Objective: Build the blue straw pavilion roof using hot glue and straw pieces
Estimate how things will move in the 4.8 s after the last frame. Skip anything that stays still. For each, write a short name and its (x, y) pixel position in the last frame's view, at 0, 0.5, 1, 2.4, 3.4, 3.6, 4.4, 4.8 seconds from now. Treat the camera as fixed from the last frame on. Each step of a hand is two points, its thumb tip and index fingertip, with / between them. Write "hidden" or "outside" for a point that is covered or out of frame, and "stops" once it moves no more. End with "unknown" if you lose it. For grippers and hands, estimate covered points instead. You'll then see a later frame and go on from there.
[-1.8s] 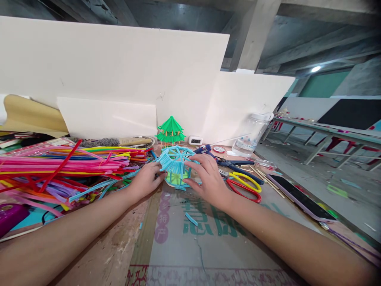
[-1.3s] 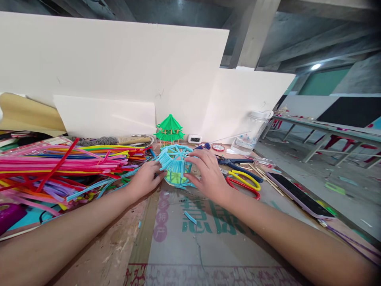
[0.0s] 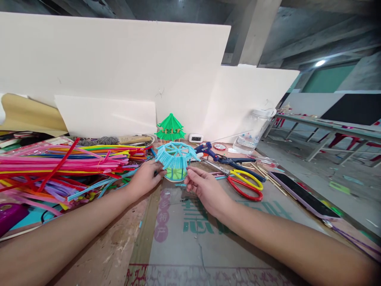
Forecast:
left hand: (166, 171)/(165, 173) (166, 172)/(165, 174) (166, 173)/(168, 172) (166, 173)/(168, 172) (165, 173)/(166, 174) (161, 170)/(166, 169) (159, 167)/(162, 163) (158, 166)/(163, 163)
right hand: (186, 171)/(183, 170) (194, 163)/(193, 168) (191, 162)/(192, 168) (192, 161)/(194, 174) (189, 165)/(190, 176) (181, 174)/(181, 176) (174, 187)/(176, 177) (174, 186)/(176, 177)

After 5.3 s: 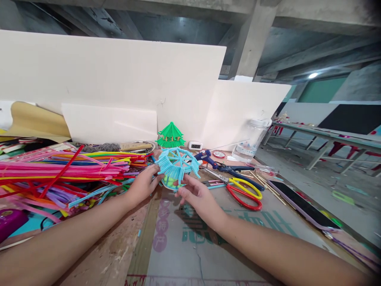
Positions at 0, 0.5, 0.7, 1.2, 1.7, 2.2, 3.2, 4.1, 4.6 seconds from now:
blue straw pavilion: (177, 167) (175, 169) (177, 168) (180, 175) (178, 172) (176, 168) stops
left hand: (162, 176)/(166, 173) (165, 176)/(165, 178) (164, 177)/(166, 180) (162, 180)/(167, 181) (163, 179)/(167, 181) (166, 179)/(165, 179) (165, 177)/(165, 177) (164, 177)/(164, 178) (165, 178)/(166, 173)
right hand: (176, 188)/(175, 178) (179, 187)/(184, 193) (173, 204)/(178, 207) (169, 235)/(173, 234) (168, 236)/(173, 236) (177, 202)/(175, 200) (219, 167)/(218, 163) (208, 159)/(209, 158) (211, 163)/(210, 164)

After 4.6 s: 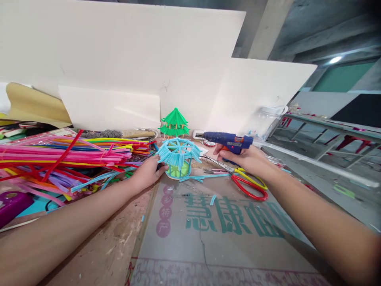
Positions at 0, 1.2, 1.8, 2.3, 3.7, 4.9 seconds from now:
dark blue hot glue gun: (227, 141) (216, 160) (216, 160) (216, 160) (217, 158) (215, 160)
right hand: (219, 151)/(217, 153) (207, 167)/(205, 160) (206, 166)/(207, 164) (206, 167)/(206, 163) (208, 163)/(204, 162) (206, 167)/(205, 163)

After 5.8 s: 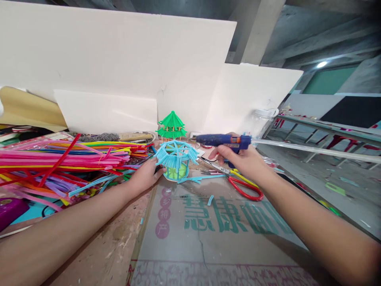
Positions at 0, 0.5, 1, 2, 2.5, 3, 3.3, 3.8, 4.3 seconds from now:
dark blue hot glue gun: (225, 141) (209, 134) (206, 146) (210, 144) stops
short blue straw piece: hidden hidden (196, 181) (196, 181) (196, 181) (196, 180) (194, 181) (185, 163) (187, 162)
right hand: (215, 147)/(212, 155) (207, 137)/(207, 138) (205, 150)/(209, 152) (202, 183)/(199, 184) (206, 182)/(204, 181) (203, 181)/(195, 174) (202, 180)/(200, 183) (184, 167)/(184, 177) (188, 165)/(187, 174)

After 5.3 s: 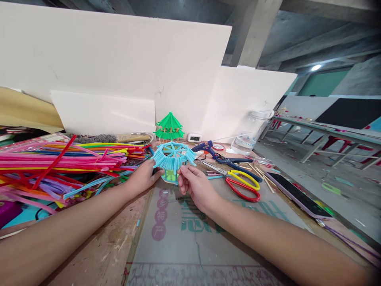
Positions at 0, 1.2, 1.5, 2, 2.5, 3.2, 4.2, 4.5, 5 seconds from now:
right hand: (180, 165)/(179, 174) (183, 172)/(182, 156) (182, 174)/(180, 156) (182, 172)/(179, 157) (181, 173)/(178, 156) (179, 174)/(180, 158) (178, 175)/(178, 157) (179, 175)/(177, 159) (179, 173)/(178, 154)

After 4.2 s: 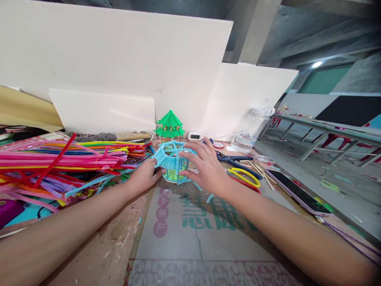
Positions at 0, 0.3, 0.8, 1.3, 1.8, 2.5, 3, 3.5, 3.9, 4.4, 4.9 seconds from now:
right hand: (179, 172)/(179, 155) (180, 173)/(178, 157) (180, 171)/(179, 152) (203, 145)/(204, 147) (184, 176)/(182, 157) (187, 166)/(182, 153) (191, 161)/(185, 160) (200, 148)/(197, 151) (205, 147)/(204, 148) (222, 141)/(220, 142) (199, 160)/(196, 156)

